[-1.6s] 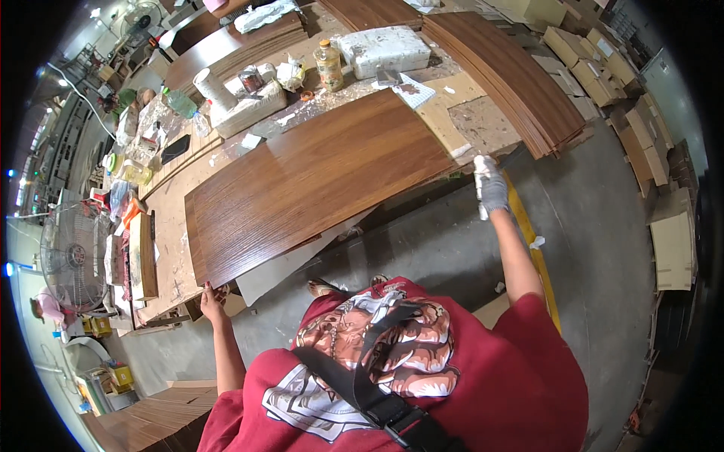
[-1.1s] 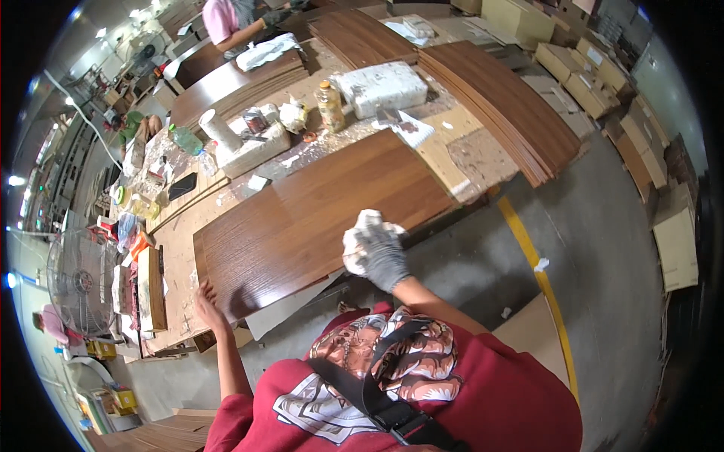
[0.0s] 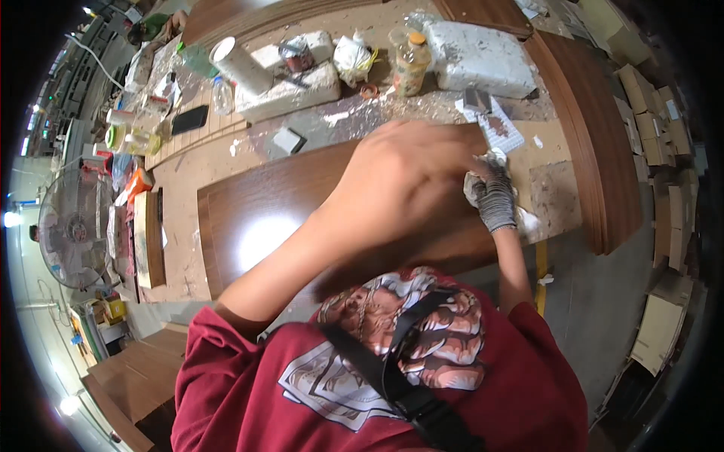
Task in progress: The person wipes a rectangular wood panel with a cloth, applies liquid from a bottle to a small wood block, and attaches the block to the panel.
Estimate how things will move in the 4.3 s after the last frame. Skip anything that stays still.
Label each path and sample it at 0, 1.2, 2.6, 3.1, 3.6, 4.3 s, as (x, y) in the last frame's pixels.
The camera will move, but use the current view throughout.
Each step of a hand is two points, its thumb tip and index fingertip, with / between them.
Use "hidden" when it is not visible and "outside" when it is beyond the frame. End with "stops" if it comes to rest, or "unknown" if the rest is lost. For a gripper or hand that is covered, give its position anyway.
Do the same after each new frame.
rectangular brown wood panel: (317, 203) (317, 203) (317, 203) (317, 203) (304, 243) (155, 344)
white wiping cloth: (484, 179) (502, 207) (387, 170) (481, 144) (522, 136) (547, 144)
left hand: (439, 185)/(448, 182) (390, 196)/(403, 174) outside (226, 218)/(209, 226) (192, 202)/(201, 220) (122, 232)/(135, 217)
right hand: (477, 178)/(482, 159) (500, 207)/(500, 185) (362, 183)/(357, 155) (474, 135)/(477, 129) (530, 130)/(525, 119) (566, 140)/(570, 125)

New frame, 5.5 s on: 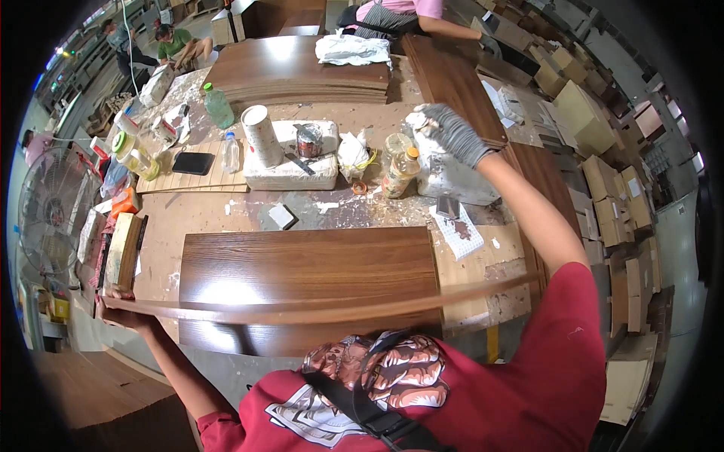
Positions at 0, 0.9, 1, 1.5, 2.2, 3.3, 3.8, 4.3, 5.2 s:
rectangular brown wood panel: (322, 311) (326, 322) (328, 323) (325, 332) (324, 295) (310, 282) (284, 275) (318, 280) (321, 274)
white wiping cloth: (421, 122) (418, 154) (461, 162) (491, 188) (435, 165) (170, 262) (142, 259) (168, 267) (531, 260)
plastic bottle with orange cap: (402, 173) (405, 177) (413, 168) (449, 162) (411, 190) hidden hidden (412, 193) (412, 193)
left hand: (100, 302)/(114, 299) (93, 311)/(109, 305) (94, 313)/(110, 308) (97, 307)/(115, 305) (104, 279)/(104, 274) (115, 254)/(121, 238) (130, 246)/(127, 237) (112, 249)/(122, 232) (101, 267)/(107, 254)
right hand: (426, 132)/(419, 112) (415, 163)/(417, 144) (451, 156)/(455, 142) (494, 173)/(498, 165) (429, 177)/(428, 156) (163, 268)/(142, 235) (123, 269)/(110, 252) (127, 293)/(119, 273) (536, 263)/(545, 249)

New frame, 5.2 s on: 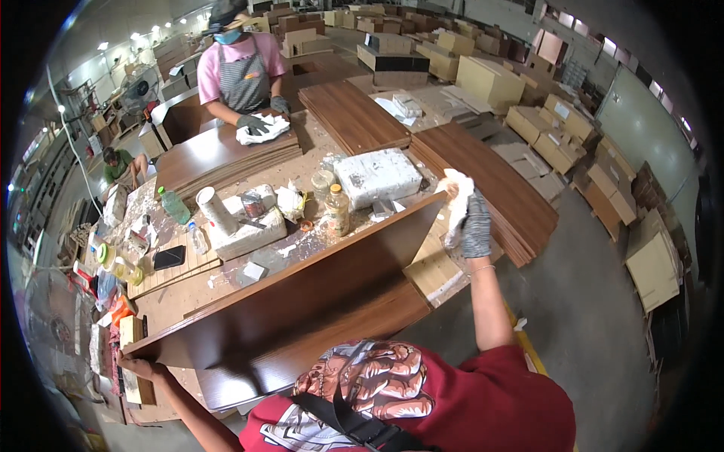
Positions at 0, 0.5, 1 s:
rectangular brown wood panel: (305, 303) (311, 289) (309, 285)
white wiping cloth: (456, 201) (422, 264) (424, 260)
left hand: (119, 350)/(122, 339) (113, 341)/(118, 323) (129, 349)/(128, 337)
right hand: (461, 201)/(462, 187) (417, 259)/(416, 250) (428, 248)/(422, 240)

